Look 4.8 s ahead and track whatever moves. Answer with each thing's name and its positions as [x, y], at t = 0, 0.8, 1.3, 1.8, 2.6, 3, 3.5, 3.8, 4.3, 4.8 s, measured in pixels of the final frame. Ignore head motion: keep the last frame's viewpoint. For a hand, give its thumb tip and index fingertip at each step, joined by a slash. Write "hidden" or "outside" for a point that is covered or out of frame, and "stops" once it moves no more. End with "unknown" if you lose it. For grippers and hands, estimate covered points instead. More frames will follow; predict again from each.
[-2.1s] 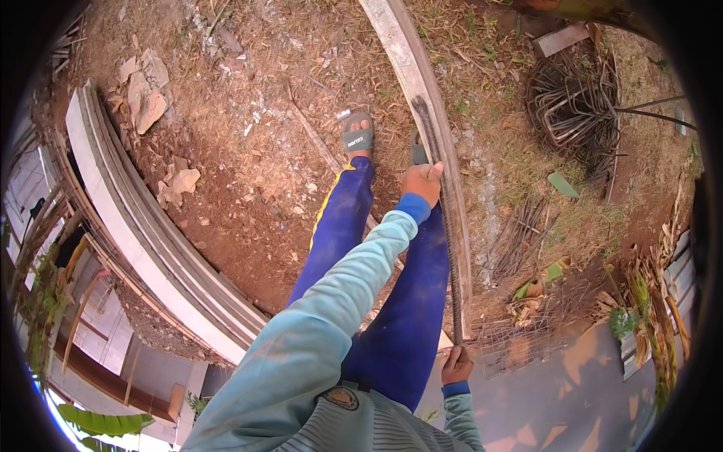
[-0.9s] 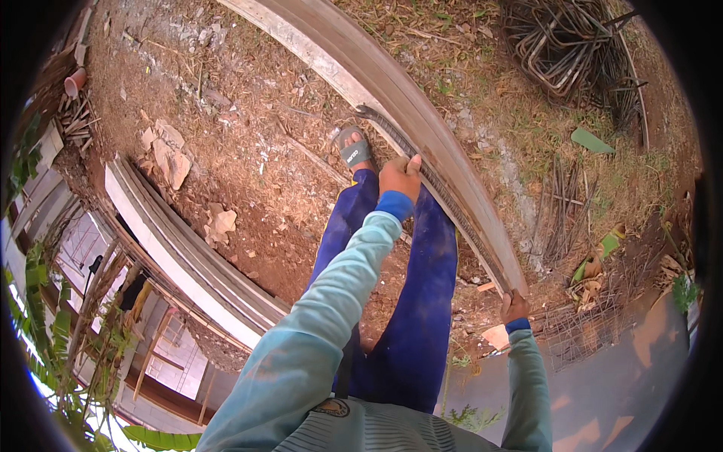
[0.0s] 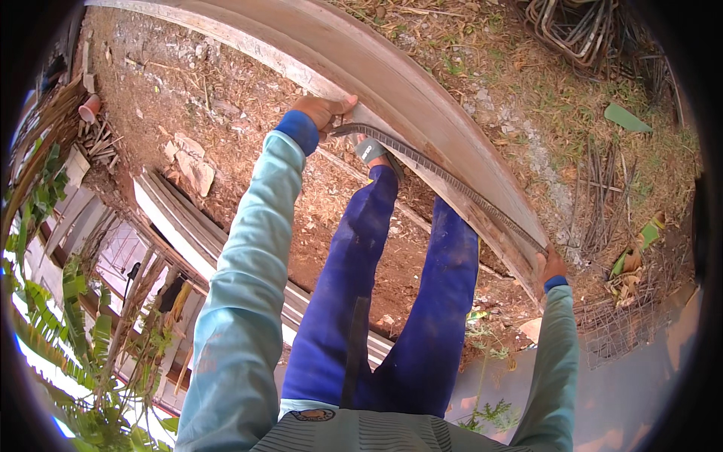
ribbed steel crowbar: [446, 175] [471, 194] [511, 270] [476, 295] [504, 251] [506, 245] [498, 213] [491, 212] [496, 205] [474, 215]
left hand: [353, 97]/[336, 115] [328, 163]/[340, 160] [398, 216]/[409, 217] [467, 233]/[478, 248] [489, 219]/[480, 239] [494, 217]/[483, 237] [397, 159]/[414, 174] [408, 142]/[400, 157] [415, 140]/[407, 150] [405, 156]/[399, 166]
right hand: [538, 254]/[546, 246] [533, 326]/[537, 335] [516, 407]/[516, 417] [477, 437]/[476, 447] [528, 373]/[528, 378] [539, 353]/[538, 356] [550, 318]/[552, 321] [552, 312]/[555, 310] [563, 301]/[566, 298] [545, 289]/[554, 284]

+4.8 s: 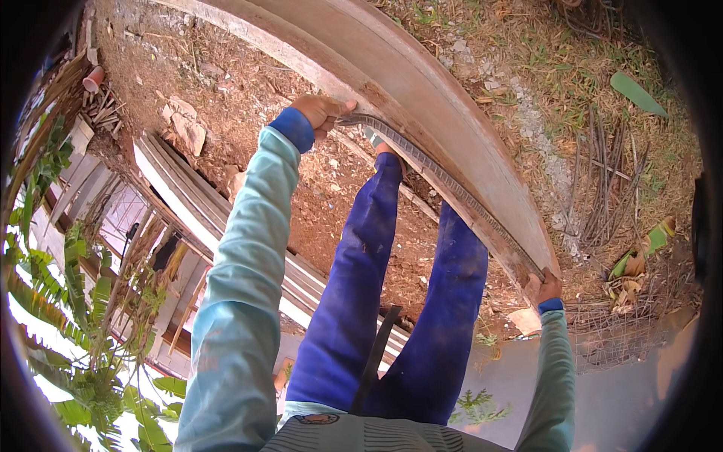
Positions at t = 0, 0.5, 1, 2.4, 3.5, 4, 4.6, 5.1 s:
ribbed steel crowbar: [454, 181] [454, 170] [485, 163] [473, 300] [501, 264] [513, 244] [517, 204] [495, 195]
left hand: [351, 102]/[346, 114] [345, 110]/[348, 119] [316, 139]/[321, 145] [479, 250]/[479, 260] [495, 230]/[480, 245] [505, 229]/[491, 245] [450, 201]/[455, 209] [425, 142]/[399, 156]
right hand: [529, 274]/[541, 271] [540, 241]/[552, 234] [565, 272]/[579, 264] [458, 414]/[457, 425] [522, 373]/[525, 379] [537, 347]/[539, 349] [552, 314]/[555, 312] [549, 290]/[554, 286]

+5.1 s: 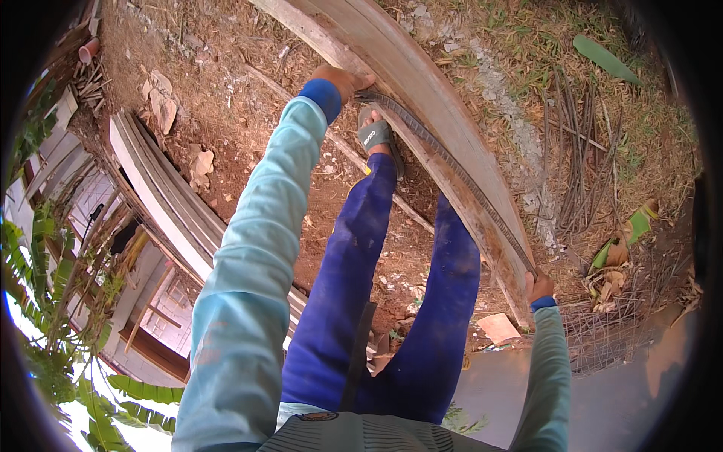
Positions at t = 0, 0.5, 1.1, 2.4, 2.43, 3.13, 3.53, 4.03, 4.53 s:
ribbed steel crowbar: [460, 169] [451, 167] [437, 151] [498, 283] [498, 286] [492, 289] [485, 301] [472, 307] [484, 279]
left hand: [375, 77]/[350, 94] [360, 79]/[353, 99] [363, 87]/[352, 100] [356, 221]/[368, 225] [356, 222]/[369, 227] [393, 239]/[406, 236] [446, 257]/[451, 269] [479, 270]/[467, 283] [483, 259]/[470, 266]
right hand: [526, 273]/[531, 271] [524, 261]/[530, 258] [526, 220]/[532, 212] [491, 419]/[487, 431] [490, 420]/[486, 432] [474, 424]/[474, 434] [459, 428]/[460, 434] [444, 429]/[444, 437] [477, 399]/[476, 406]

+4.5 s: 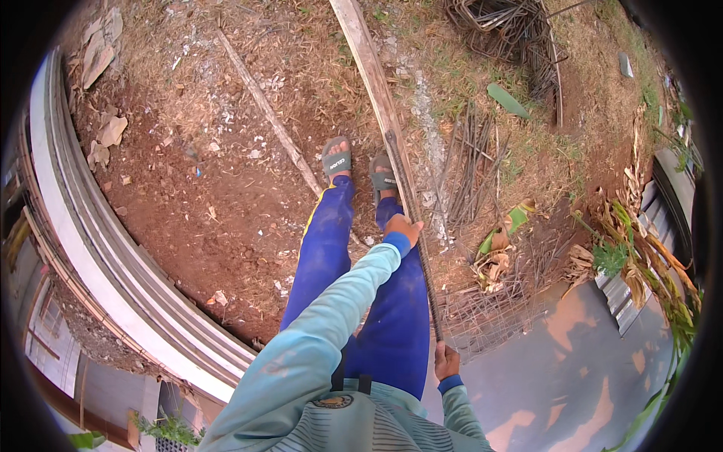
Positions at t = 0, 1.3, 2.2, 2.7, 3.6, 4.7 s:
ribbed steel crowbar: [420, 237] [397, 212] [409, 205] [398, 202] [401, 192] [424, 242]
left hand: [418, 221]/[406, 230] [413, 213]/[399, 221] [428, 206]/[415, 216] [422, 205]/[409, 214] [390, 120]/[382, 130] [408, 144]/[410, 146]
right hand: [440, 343]/[436, 356] [419, 293]/[423, 291] [437, 280]/[442, 277] [432, 277]/[435, 269] [431, 257]/[434, 248] [461, 315]/[464, 319]

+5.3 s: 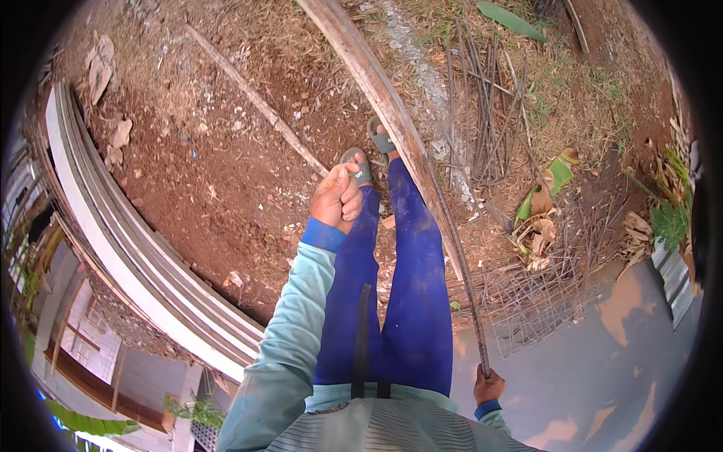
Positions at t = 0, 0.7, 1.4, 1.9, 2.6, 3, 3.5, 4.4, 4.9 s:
ribbed steel crowbar: [462, 258] [458, 269] [450, 279] [448, 274] [447, 269] [448, 249] [441, 260] [435, 265] [441, 252]
left hand: [339, 171]/[351, 178] [376, 221]/[385, 231] [445, 237]/[432, 246] [446, 237]/[436, 252] [441, 235]/[430, 254] [442, 232]/[433, 246] [433, 231]/[426, 246] [429, 236]/[426, 240] [437, 235]/[429, 249]
right hand: [481, 368]/[482, 378] [471, 376]/[474, 386] [457, 379]/[460, 388] [452, 377]/[455, 384] [455, 373]/[459, 382] [470, 344]/[473, 352] [460, 357]/[465, 367] [452, 372]/[454, 376] [468, 354]/[465, 362]

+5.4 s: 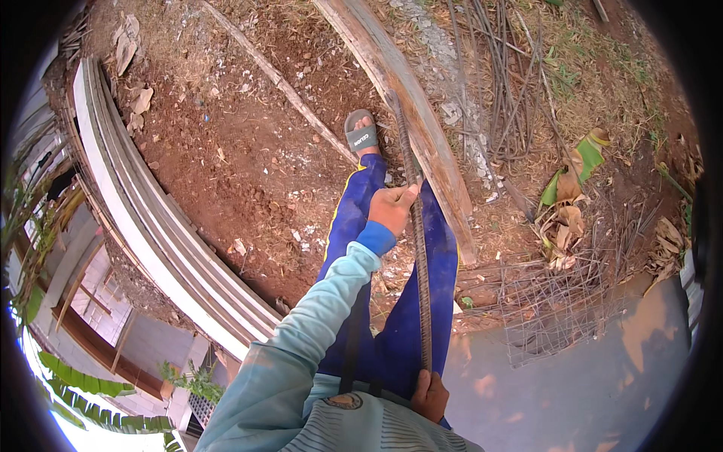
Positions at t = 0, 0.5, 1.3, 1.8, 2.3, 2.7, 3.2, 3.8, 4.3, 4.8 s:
ribbed steel crowbar: [418, 226] [404, 232] [443, 207] [430, 218] [426, 230] [453, 266] [490, 283] hidden hidden hidden
left hand: [416, 187]/[412, 207] [403, 190]/[400, 207] [437, 190]/[424, 207] [425, 192]/[426, 191] [416, 188]/[413, 194] [291, 161]/[295, 174] [263, 171]/[267, 181] [234, 91]/[239, 106] [225, 79]/[221, 90] [235, 89]/[235, 93]
right hand: [426, 370]/[425, 381] [408, 372]/[410, 382] [469, 338]/[471, 349] [449, 353]/[450, 363] [447, 378]/[434, 398] [458, 373]/[442, 389] [470, 325]/[453, 331] [403, 329]/[392, 328] [407, 277]/[403, 277] [424, 264]/[422, 257]

